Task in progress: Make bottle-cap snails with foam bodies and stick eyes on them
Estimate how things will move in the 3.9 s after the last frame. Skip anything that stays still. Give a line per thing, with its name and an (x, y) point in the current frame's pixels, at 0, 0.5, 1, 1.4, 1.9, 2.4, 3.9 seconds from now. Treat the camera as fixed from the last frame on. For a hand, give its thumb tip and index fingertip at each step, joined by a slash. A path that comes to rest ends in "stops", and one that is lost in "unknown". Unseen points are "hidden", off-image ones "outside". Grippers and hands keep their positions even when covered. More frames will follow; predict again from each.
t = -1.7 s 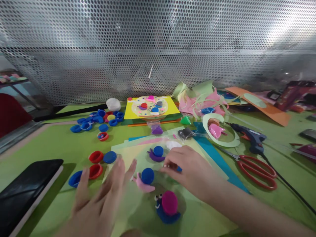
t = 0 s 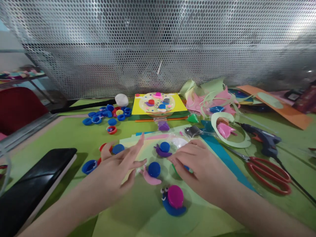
small plastic bag of black clay: (192, 131) (192, 131) (192, 131) (192, 131) (190, 132) (189, 131) (161, 176)
left hand: (132, 168)/(142, 136) (131, 172)/(140, 137) (130, 174)/(139, 138) (130, 179)/(142, 142) (132, 174)/(143, 139) (134, 164)/(140, 136) (150, 175)/(124, 132)
right hand: (173, 158)/(175, 170) (174, 157)/(176, 169) (174, 158)/(177, 169) (174, 155)/(178, 168) (194, 132)/(190, 130) (199, 132)/(188, 124) (165, 179)/(157, 168)

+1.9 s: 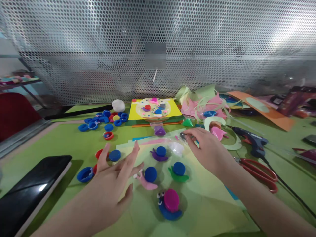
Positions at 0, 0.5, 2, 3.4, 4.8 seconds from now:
small plastic bag of black clay: (185, 136) (184, 135) (157, 180) (174, 151) (172, 155)
left hand: (129, 180)/(140, 145) (131, 170)/(137, 142) (146, 180)/(121, 138) (136, 164)/(121, 139) (135, 163)/(137, 150)
right hand: (189, 136)/(184, 134) (193, 136)/(183, 128) (162, 184)/(153, 173) (175, 155)/(171, 142) (173, 159)/(168, 146)

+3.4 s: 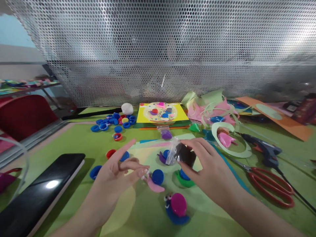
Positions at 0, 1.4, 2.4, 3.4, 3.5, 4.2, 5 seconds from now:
left hand: (146, 164)/(131, 140) (145, 163)/(147, 151) (141, 167)/(142, 156) (140, 171)/(138, 147) (141, 173)/(138, 146) (135, 176)/(129, 142) (135, 175)/(128, 142)

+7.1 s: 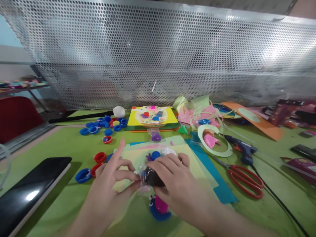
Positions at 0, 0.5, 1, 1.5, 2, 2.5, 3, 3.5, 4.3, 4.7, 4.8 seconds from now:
small plastic bag of black clay: (151, 176) (152, 176) (154, 172) (162, 159) (165, 154) (168, 153) stops
left hand: (140, 174)/(136, 153) (139, 176)/(139, 167) (134, 172)/(132, 160) (135, 169)/(130, 146) (136, 169)/(135, 150) (138, 162)/(137, 155) (136, 165)/(136, 147) (133, 170)/(140, 149) (128, 172)/(141, 145) stops
right hand: (152, 184)/(148, 170) (152, 181)/(148, 168) (155, 176)/(150, 163) (164, 163)/(158, 152) (166, 158)/(163, 148) (167, 157)/(165, 145) (168, 157)/(166, 145) stops

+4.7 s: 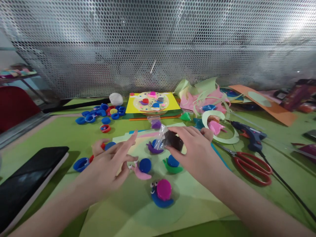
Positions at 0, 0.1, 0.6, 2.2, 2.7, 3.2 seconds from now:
left hand: (125, 161)/(138, 134) (126, 161)/(138, 134) (126, 160)/(133, 129) unknown

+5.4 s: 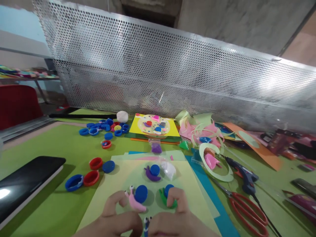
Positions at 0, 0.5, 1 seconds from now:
small plastic bag of black clay: hidden (189, 154) (196, 156)
small plastic bag of white clay: (169, 170) (169, 170) (166, 156)
right hand: outside/(134, 213) (180, 151)/(184, 141) (166, 162)/(166, 149)

